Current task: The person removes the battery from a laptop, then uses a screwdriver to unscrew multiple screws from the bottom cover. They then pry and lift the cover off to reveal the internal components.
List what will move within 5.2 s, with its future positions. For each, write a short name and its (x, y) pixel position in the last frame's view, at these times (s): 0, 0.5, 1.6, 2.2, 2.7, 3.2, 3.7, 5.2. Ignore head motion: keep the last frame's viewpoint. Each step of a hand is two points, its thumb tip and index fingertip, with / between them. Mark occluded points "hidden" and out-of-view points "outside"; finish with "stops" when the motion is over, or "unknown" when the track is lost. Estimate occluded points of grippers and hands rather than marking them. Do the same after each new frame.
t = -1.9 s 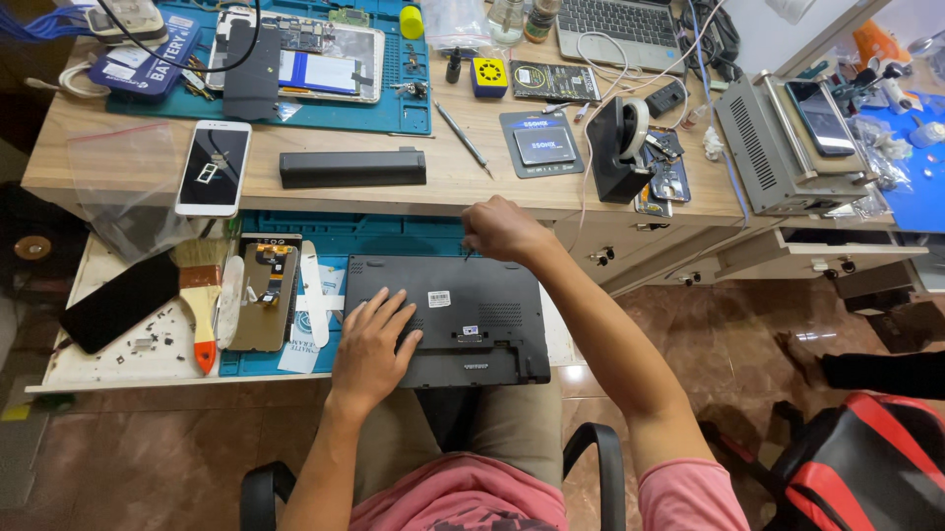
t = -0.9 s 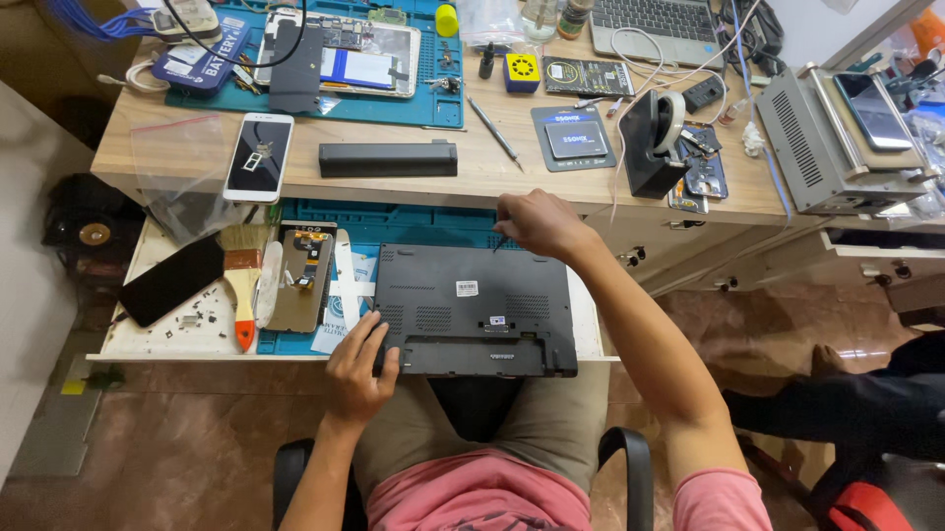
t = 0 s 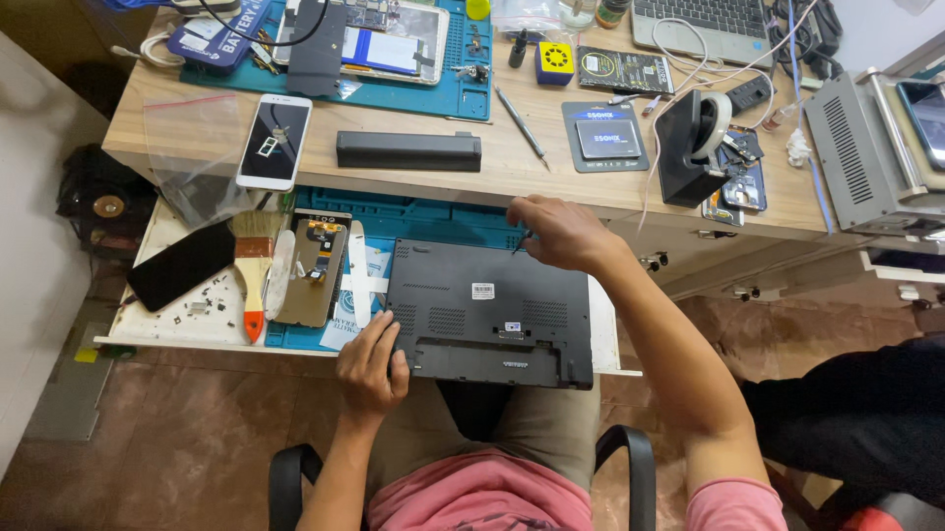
precision screwdriver with red cap: (521, 242) (523, 241) (520, 241) (520, 239) (484, 235) (417, 231) (389, 229) (388, 227)
right hand: (526, 245)/(518, 223) (526, 242)/(514, 221) (526, 245)/(517, 224) (523, 241)/(526, 228) (491, 241)/(492, 232) (410, 230)/(416, 230) (390, 227)/(406, 226) (403, 213)/(398, 229)

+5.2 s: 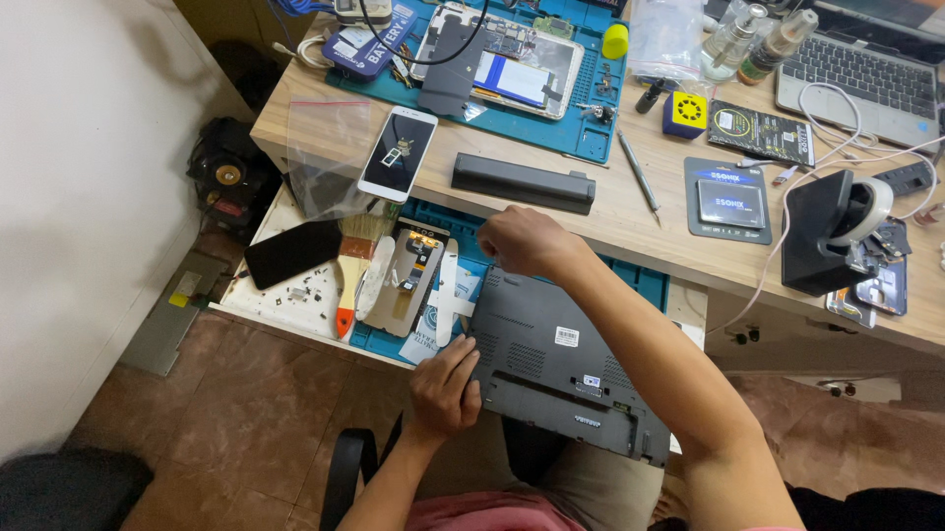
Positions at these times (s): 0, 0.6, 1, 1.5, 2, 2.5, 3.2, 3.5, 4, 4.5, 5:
precision screwdriver with red cap: (492, 258) (493, 257) (493, 262) (494, 259) (496, 263) (502, 286) (469, 328) stops
right hand: (509, 247)/(501, 263) (489, 259)/(510, 260) (504, 246)/(499, 262) (497, 268)/(490, 247) (492, 267)/(495, 248) (506, 296)/(502, 291) (483, 328)/(479, 329) (480, 324)/(482, 324) (472, 327)/(476, 325) (474, 328)/(473, 327) (472, 329)/(463, 317)

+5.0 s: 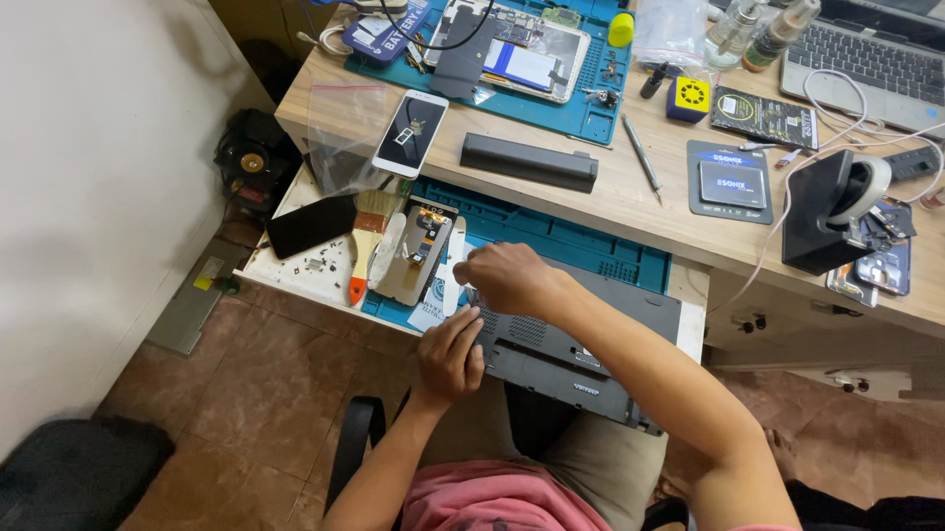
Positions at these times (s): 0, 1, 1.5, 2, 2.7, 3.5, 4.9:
precision screwdriver with red cap: (472, 292) (473, 294) (471, 294) (474, 294) (474, 297) (459, 359) hidden
left hand: (479, 349)/(484, 320) (480, 350)/(485, 322) (480, 349)/(484, 322) (480, 349)/(484, 322) (502, 387)/(455, 321) (493, 391)/(454, 337) (475, 362)/(444, 369)
right hand: (478, 294)/(469, 283) (480, 294)/(475, 289) (480, 292)/(473, 291) (481, 292)/(479, 289) (482, 298)/(476, 297) (463, 358)/(465, 357) (453, 369)/(461, 356)

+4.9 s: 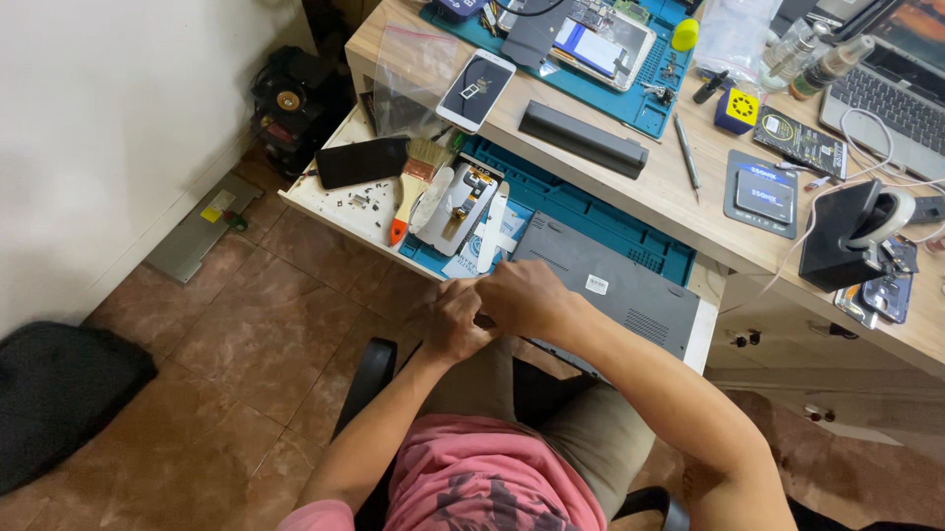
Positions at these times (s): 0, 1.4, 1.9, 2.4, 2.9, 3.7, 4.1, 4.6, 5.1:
precision screwdriver with red cap: hidden hidden hidden hidden hidden (551, 254) (563, 224) (504, 219) (532, 225)
left hand: (514, 311)/(484, 312) (514, 315)/(494, 300) (513, 315)/(490, 307) (510, 319)/(489, 304) (509, 315)/(494, 298) (518, 318)/(501, 287) (524, 333)/(504, 282) stops
right hand: (490, 316)/(498, 305) (483, 317)/(485, 308) (493, 308)/(490, 297) (496, 300)/(488, 290) (498, 306)/(492, 298) (558, 260)/(551, 253) (564, 239)/(563, 227) (496, 233)/(494, 228) (640, 289)/(654, 269)

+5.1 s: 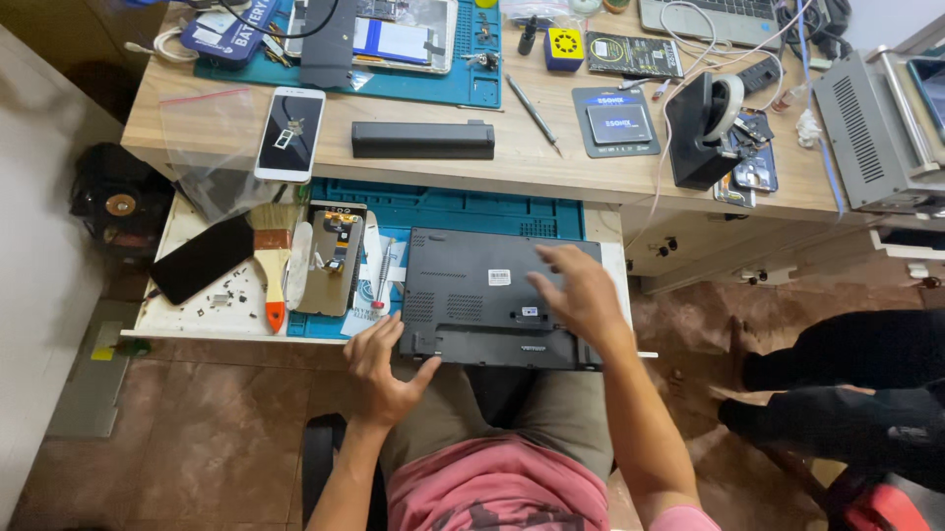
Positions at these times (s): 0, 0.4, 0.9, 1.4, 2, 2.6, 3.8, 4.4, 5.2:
black laptop: (499, 298) (507, 301) (509, 301) (512, 301) (533, 268) (526, 271) (529, 282) stops
left hand: (441, 358)/(403, 325) (442, 305)/(406, 282) (426, 289)/(385, 283) (455, 277)/(402, 256) (451, 251)/(414, 230) (446, 273)/(399, 237) (441, 272)/(401, 242) (440, 275)/(402, 248) (518, 280)/(477, 245)
right hand: (530, 275)/(536, 249) (584, 305)/(600, 288) (588, 309)/(602, 293) (568, 301)/(603, 273) (602, 278)/(661, 237) (594, 288)/(637, 270) (597, 295)/(637, 283) stops

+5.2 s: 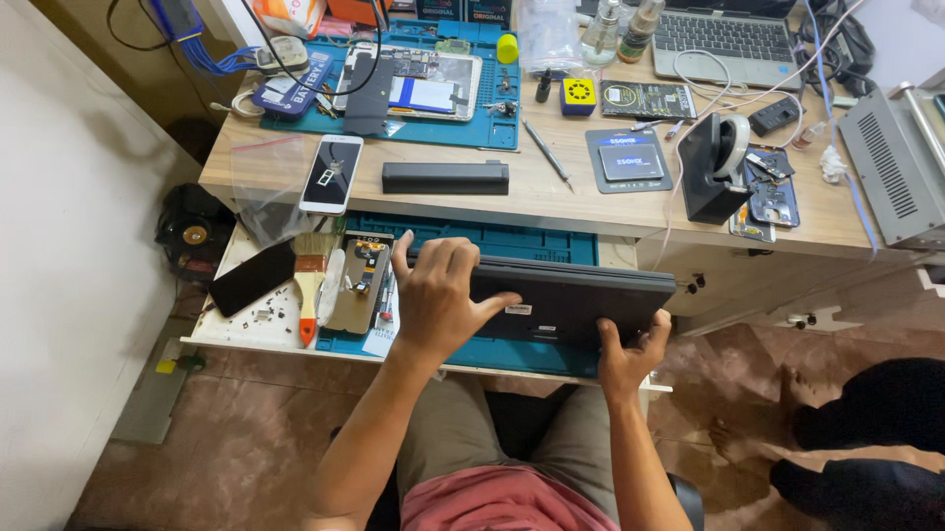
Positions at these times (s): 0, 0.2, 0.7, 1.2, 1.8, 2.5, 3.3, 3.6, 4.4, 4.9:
left hand: (516, 299)/(476, 265) (546, 307)/(509, 271) (566, 308)/(531, 277) (568, 308)/(532, 278) (566, 308)/(532, 281) (565, 313)/(532, 280) (561, 321)/(530, 289) (561, 324)/(530, 290) (560, 315)/(532, 284) (562, 313)/(533, 283)
right hand: (600, 317)/(637, 309) (599, 320)/(639, 309) (639, 309)/(701, 290) (625, 311)/(662, 288) (630, 311)/(663, 290) (642, 312)/(667, 311) (640, 340)/(690, 308) (629, 321)/(684, 293) (636, 314)/(678, 290) (651, 317)/(687, 285)

